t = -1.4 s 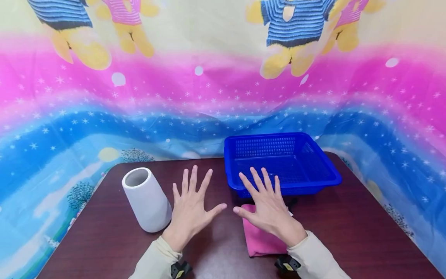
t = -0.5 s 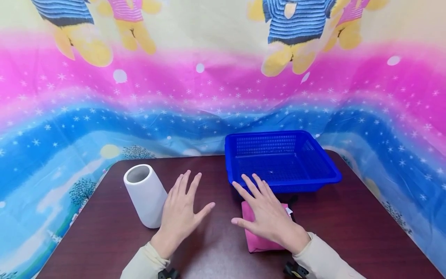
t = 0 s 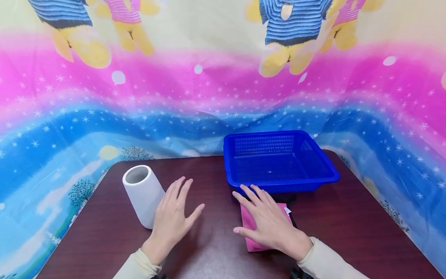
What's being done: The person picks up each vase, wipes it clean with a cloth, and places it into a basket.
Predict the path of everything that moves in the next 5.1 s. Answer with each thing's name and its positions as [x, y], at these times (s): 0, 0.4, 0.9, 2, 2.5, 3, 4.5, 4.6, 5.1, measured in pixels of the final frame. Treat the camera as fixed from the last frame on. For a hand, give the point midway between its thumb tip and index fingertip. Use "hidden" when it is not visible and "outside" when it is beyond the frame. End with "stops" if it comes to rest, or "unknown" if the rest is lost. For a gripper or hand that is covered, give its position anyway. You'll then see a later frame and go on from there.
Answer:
pink cleaning cloth: [263, 229] [263, 229] [263, 229] [263, 229] [263, 229] [263, 229] [263, 224] [263, 224] [262, 220]
left hand: [200, 193] [192, 194] [184, 195] [144, 202] [126, 197] [131, 191] [145, 192] stops
right hand: [236, 212] [239, 215] [244, 216] [251, 215] [256, 218] [260, 222] [263, 226] [263, 225] [265, 219]

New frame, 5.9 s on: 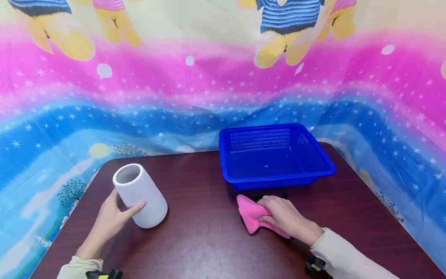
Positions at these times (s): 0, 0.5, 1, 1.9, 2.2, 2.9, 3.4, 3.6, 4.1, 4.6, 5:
pink cleaning cloth: [256, 215] [245, 212] [233, 210] [212, 210] [207, 212] [196, 213] [189, 214] [187, 215] [182, 214] [178, 214] [175, 215]
right hand: [260, 215] [249, 213] [235, 212] [216, 212] [210, 213] [200, 214] [194, 216] [193, 218] [188, 216] [184, 217] [183, 218]

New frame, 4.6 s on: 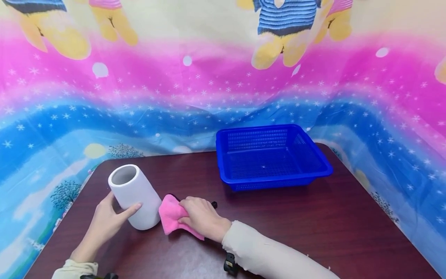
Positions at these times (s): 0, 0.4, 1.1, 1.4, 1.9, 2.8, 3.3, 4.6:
pink cleaning cloth: [174, 215] [172, 216] [169, 215] [167, 214] [165, 212] [158, 203] [153, 197] [145, 189]
right hand: [181, 218] [180, 219] [176, 217] [174, 216] [174, 213] [165, 206] [159, 199] [152, 195]

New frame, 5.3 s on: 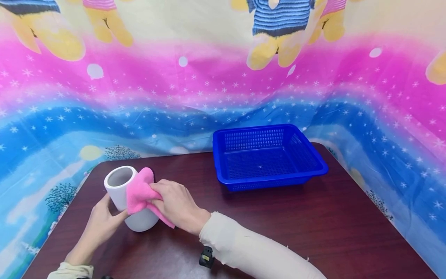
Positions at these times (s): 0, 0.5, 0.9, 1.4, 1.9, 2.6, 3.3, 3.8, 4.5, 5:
pink cleaning cloth: [142, 192] [143, 194] [142, 194] [144, 195] [145, 197] [147, 199] [149, 202] [150, 203] [152, 206] [155, 210]
right hand: [148, 198] [149, 202] [149, 202] [150, 203] [151, 206] [154, 208] [156, 211] [157, 212] [160, 214] [164, 217]

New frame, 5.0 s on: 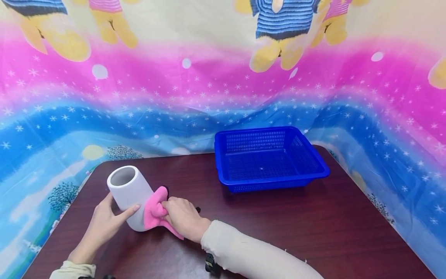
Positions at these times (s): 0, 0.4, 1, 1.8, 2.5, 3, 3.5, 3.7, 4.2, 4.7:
right hand: [165, 217] [167, 218] [172, 223] [169, 225] [171, 222] [170, 221] [168, 218] [169, 218] [166, 215] [165, 212]

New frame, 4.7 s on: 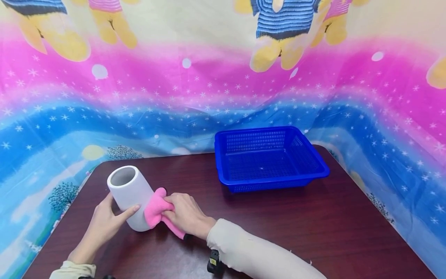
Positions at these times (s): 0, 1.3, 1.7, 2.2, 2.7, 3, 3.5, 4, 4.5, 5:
pink cleaning cloth: [157, 208] [151, 201] [148, 196] [142, 189] [142, 190] [142, 190] [143, 191] [143, 191] stops
right hand: [165, 212] [157, 202] [154, 199] [149, 192] [148, 193] [149, 196] [151, 197] stops

